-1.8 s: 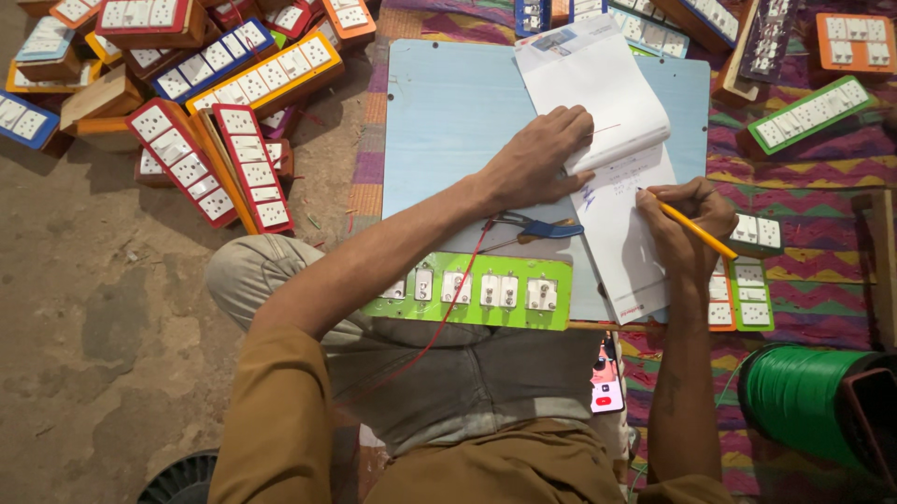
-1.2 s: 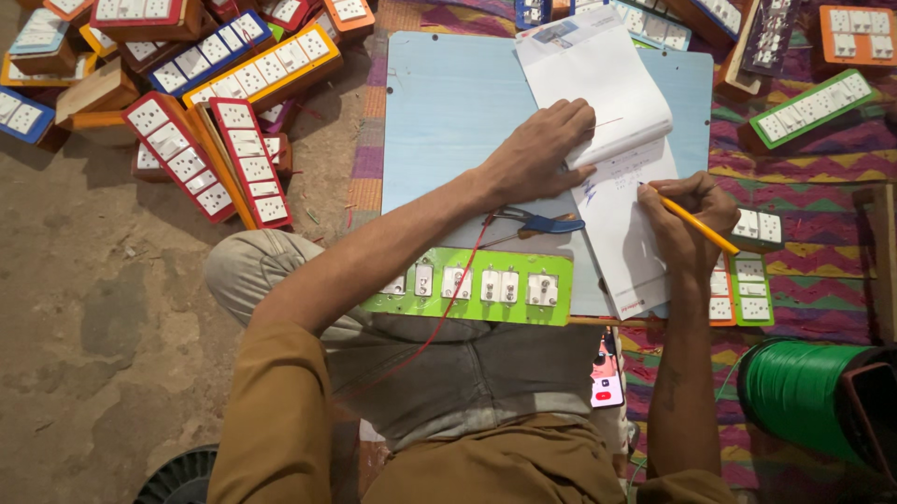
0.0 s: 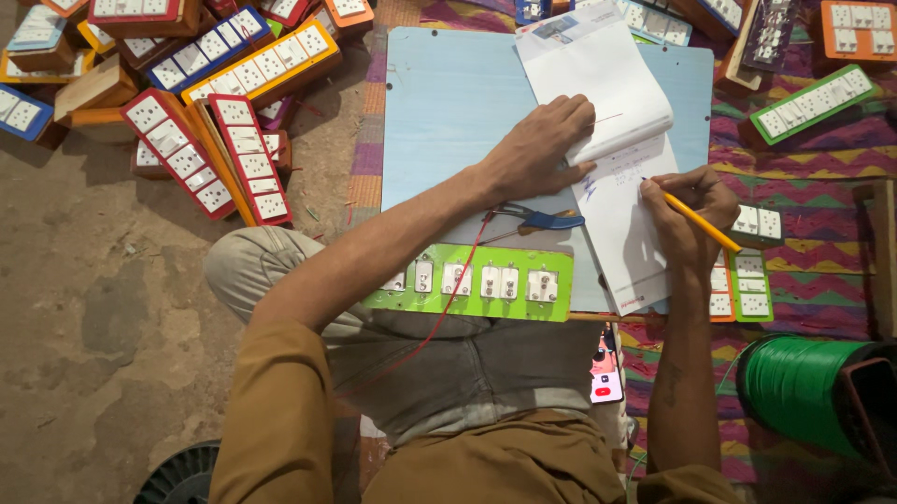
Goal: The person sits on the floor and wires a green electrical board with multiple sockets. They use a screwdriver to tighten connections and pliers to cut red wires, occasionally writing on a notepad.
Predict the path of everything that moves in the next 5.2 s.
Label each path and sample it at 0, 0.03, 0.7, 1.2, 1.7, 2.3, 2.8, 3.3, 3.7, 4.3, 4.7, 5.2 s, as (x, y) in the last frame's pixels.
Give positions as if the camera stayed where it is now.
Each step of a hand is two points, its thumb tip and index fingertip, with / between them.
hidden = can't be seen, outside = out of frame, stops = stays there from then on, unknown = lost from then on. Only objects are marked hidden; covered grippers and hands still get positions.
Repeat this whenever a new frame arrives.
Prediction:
yellow pen: (694, 217) (694, 217) (692, 218) (703, 218) (691, 218) (703, 215) (755, 211) (720, 199) stops
left hand: (589, 170)/(582, 137) (589, 170)/(582, 137) (590, 170)/(583, 134) (591, 169)/(586, 133) (591, 171)/(583, 137) (590, 169)/(586, 131) (596, 147)/(572, 117) (593, 154)/(569, 102) (594, 160)/(592, 139) (599, 152)/(589, 124) stops
right hand: (647, 181)/(665, 184) (647, 182)/(665, 184) (647, 181)/(664, 183) (655, 179)/(672, 181) (645, 186)/(663, 190) (657, 177)/(674, 181) (788, 172)/(727, 208) (732, 172)/(681, 202) (728, 180)/(675, 196) (724, 177)/(671, 198) (718, 181)/(668, 200) (732, 177)/(667, 198)

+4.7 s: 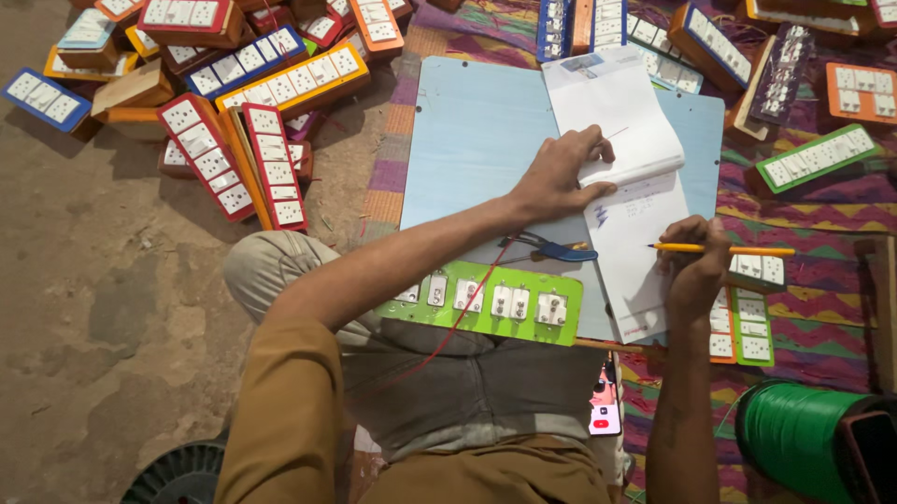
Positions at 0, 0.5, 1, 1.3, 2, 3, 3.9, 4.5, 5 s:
yellow pen: (720, 249) (722, 246) (727, 249) outside (686, 297) hidden (732, 402) (845, 344) (710, 223)
white notepad: (628, 188) (629, 188) (629, 188) (641, 183) (588, 142) (642, 200) (640, 206) (635, 200) (628, 203)
long red wire: (462, 314) (462, 312) (461, 313) (465, 306) (413, 305) (471, 318) (487, 262) (468, 305) (469, 308)
left hand: (614, 190)/(605, 160) (608, 193)/(603, 158) (607, 194)/(609, 174) (612, 187)/(622, 157) (532, 126)/(534, 90) (620, 199)/(622, 175) (622, 39)/(607, 31) (615, 197)/(630, 159) (617, 200)/(625, 160)
right hand: (724, 224)/(676, 239) (738, 221)/(675, 236) (736, 229)/(679, 240) (872, 305)/(842, 314) (658, 292)/(675, 294) (740, 356)/(761, 370) (678, 391)/(703, 393) (840, 324)/(789, 318) (720, 195)/(645, 222)

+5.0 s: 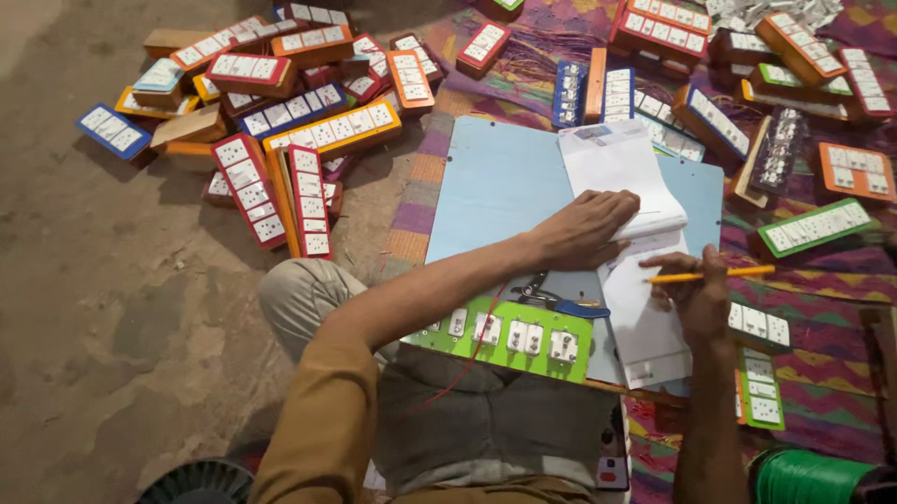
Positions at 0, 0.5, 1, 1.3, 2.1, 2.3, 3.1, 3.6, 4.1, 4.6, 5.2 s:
yellow pen: (711, 274) (702, 290) (699, 298) (708, 296) (709, 294) (707, 297) (707, 296) (707, 295) (719, 298) (719, 304) (712, 307)
left hand: (623, 247)/(631, 211) (620, 250)/(630, 214) (624, 247)/(633, 213) (630, 244)/(638, 211) (631, 242)/(639, 210) (630, 242)/(637, 209) (629, 252)/(641, 204) (630, 252)/(640, 206) (632, 245)/(635, 205) (619, 207)/(573, 149) (635, 225)/(607, 152)
right hand: (719, 248)/(649, 270) (673, 263)/(664, 254) (661, 262)/(667, 257) (668, 261)/(677, 259) (663, 263)/(676, 268) (663, 264)/(675, 269) (664, 261)/(677, 268) (670, 263)/(681, 271) (677, 261)/(694, 269) (676, 268)/(694, 276) (672, 269)/(689, 274)

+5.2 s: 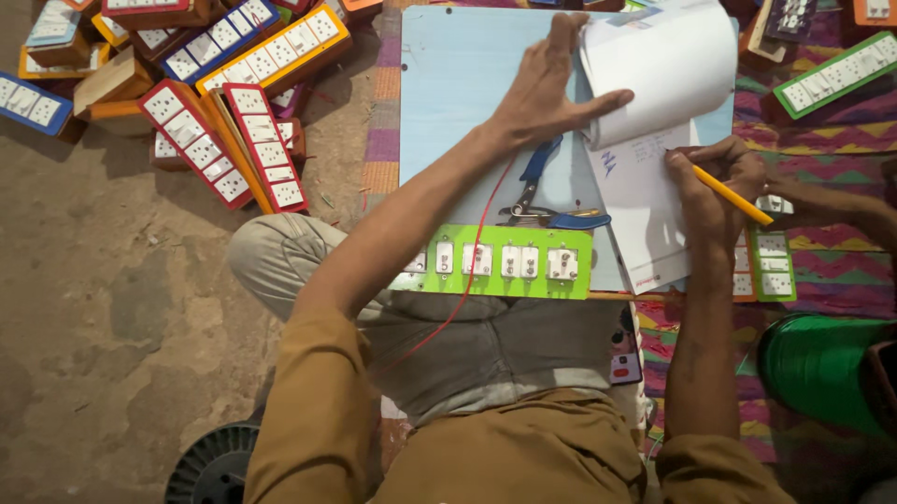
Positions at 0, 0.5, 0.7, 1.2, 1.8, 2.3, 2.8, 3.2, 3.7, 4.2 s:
yellow pen: (723, 189) (740, 176) (752, 176) (712, 161) hidden hidden hidden hidden hidden hidden
white notepad: (648, 143) (641, 140) (638, 139) (662, 142) (673, 148) (696, 164) (703, 174) (704, 179) (680, 178) (677, 181)
long red wire: (472, 263) (474, 264) (471, 264) (473, 273) (477, 274) (476, 285) (474, 278) (476, 276) (477, 271) (471, 280)
left hand: (629, 106)/(587, 15) (624, 88)/(565, 28) (618, 88)/(573, 30) (624, 81)/(598, 15) (629, 110)/(610, 15) (610, 190)/(671, 158) (643, 107)/(619, 80) (642, 128)/(619, 93) (635, 131)/(625, 85) (642, 137)/(623, 91)
right hand: (676, 151)/(696, 154) (720, 131)/(707, 153) (748, 129)/(714, 154) (727, 146)/(708, 153) (659, 133)/(660, 121) (770, 133)/(701, 104) (724, 156)/(684, 138) (718, 186)/(689, 160) (709, 151)/(691, 125) (708, 147)/(736, 112)

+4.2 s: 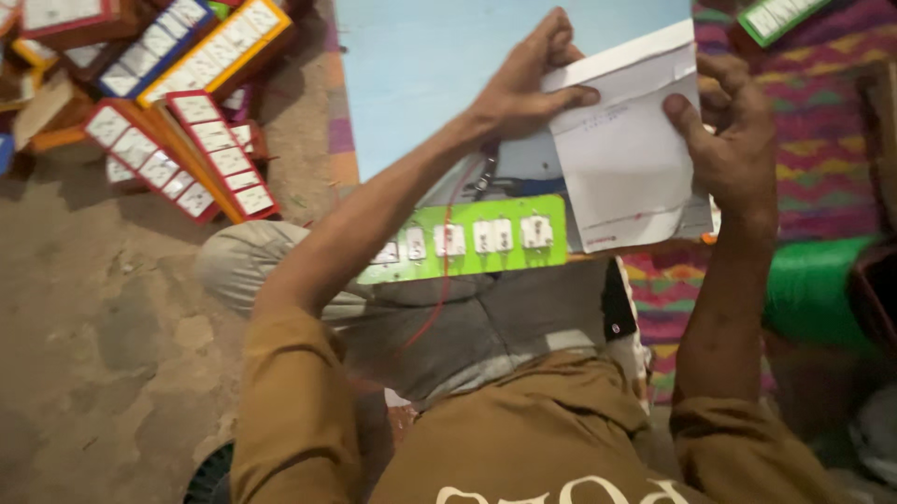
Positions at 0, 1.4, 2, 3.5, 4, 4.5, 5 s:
white notepad: (625, 140) (613, 339) stops
green socket board: (461, 239) (461, 242) (494, 232) (481, 225) stops
yellow-handled screwdriver: hidden hidden hidden (626, 262) (584, 274) (610, 247) (597, 245)
long red wire: (446, 266) hidden (360, 310) (386, 333) (385, 358) (382, 357) (388, 347)
left hand: (599, 95)/(573, 48) (354, 218)/(377, 204) (394, 212)/(411, 208) (445, 258)/(457, 210) (472, 273)/(473, 253) (453, 238)/(437, 227) (466, 234)/(452, 225)
right hand: (666, 96)/(692, 54) (516, 276)/(522, 196) (568, 171)/(563, 161) (588, 253)/(601, 218) (543, 255)/(554, 249) (577, 225)/(588, 226) (564, 228)/(576, 226)

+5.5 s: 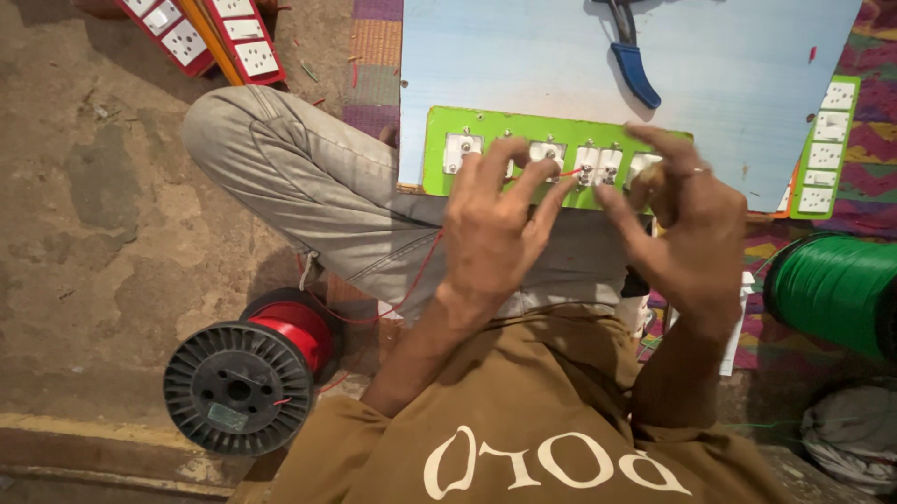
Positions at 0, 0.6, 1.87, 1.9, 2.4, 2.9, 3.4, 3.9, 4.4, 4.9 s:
blue-handled pliers: (631, 35) (631, 35) (631, 35) (631, 35) (631, 35) (687, 39) (545, 266) (518, 238) (558, 285) (624, 232)
yellow-handled screwdriver: (664, 199) (674, 185) (657, 193) (660, 200) (728, 177) (574, 119) stops
long red wire: (421, 269) (425, 257) (443, 253) (444, 253) (445, 266) (543, 207) (331, 218) (346, 246) (531, 242) (565, 174)
left hand: (565, 186)/(551, 167) (570, 202)/(593, 162) (614, 188)/(614, 161) (613, 189)/(614, 161) (621, 168)/(591, 165) (559, 223)/(547, 191) (486, 179)/(469, 158) (503, 199)/(485, 186) (529, 261)/(495, 260) (554, 185)/(546, 165)
right hand: (611, 187)/(632, 135) (686, 185)/(733, 173) (664, 197)/(685, 177) (663, 199)/(681, 178) (710, 155)/(811, 131) (641, 59)/outside (577, 273)/(539, 247) (498, 245)/(489, 224) (538, 282)/(540, 251) (583, 233)/(630, 196)

